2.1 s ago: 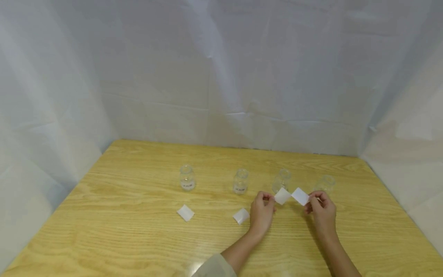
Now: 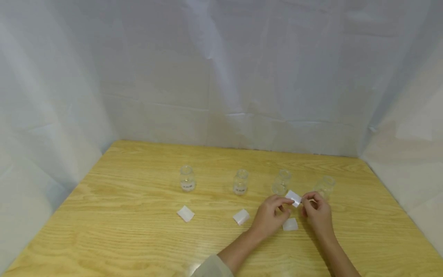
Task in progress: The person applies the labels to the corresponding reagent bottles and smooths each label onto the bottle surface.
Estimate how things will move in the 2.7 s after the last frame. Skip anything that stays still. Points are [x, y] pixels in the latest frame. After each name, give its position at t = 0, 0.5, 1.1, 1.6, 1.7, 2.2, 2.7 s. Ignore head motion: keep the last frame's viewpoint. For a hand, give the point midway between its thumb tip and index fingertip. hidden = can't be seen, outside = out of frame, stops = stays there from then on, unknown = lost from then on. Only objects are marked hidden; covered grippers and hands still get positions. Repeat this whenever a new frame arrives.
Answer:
left hand: [284, 204] [284, 204] [280, 201] [277, 199] [276, 199] [274, 198] [272, 195]
right hand: [294, 197] [287, 199] [285, 200] stops

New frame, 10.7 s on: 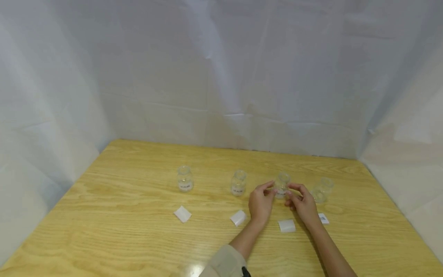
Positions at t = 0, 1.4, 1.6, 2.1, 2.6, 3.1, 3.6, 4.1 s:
left hand: [268, 184] [267, 186] [268, 185] [268, 185] [269, 185] [268, 185] [265, 185] [285, 195]
right hand: [280, 187] [280, 188] [281, 188] [281, 187] [281, 187] [281, 187] [287, 185] [306, 198]

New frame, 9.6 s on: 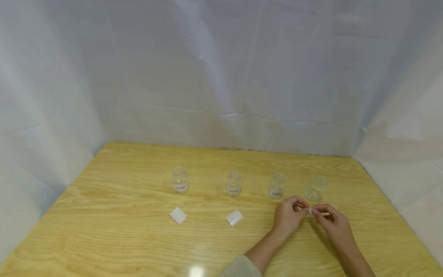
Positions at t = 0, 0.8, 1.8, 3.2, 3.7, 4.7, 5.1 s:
white handwritten adhesive label: [311, 212] [313, 209] [322, 204] [325, 202] [325, 203] [316, 203] [313, 205]
white label backing paper: [309, 212] [307, 208] [306, 205] [315, 222] stops
left hand: [299, 205] [294, 204] [290, 202] [300, 216] [299, 213] [308, 207] [308, 205]
right hand: [304, 207] [311, 204] [321, 202] [325, 201] [324, 201] [312, 203] [308, 203]

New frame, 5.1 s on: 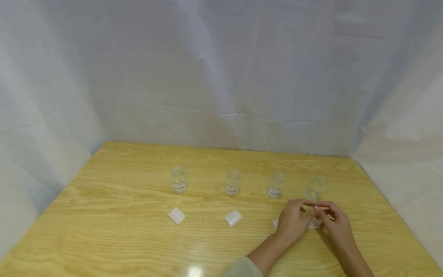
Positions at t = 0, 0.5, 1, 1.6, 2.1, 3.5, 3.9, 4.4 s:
white handwritten adhesive label: [312, 205] [311, 204] [313, 206] [313, 204] [312, 205] [317, 199] stops
left hand: [307, 205] [300, 201] [300, 202] [297, 200] [297, 202] [303, 195] stops
right hand: [306, 203] [310, 201] [310, 202] [311, 202] [310, 203] [313, 195] stops

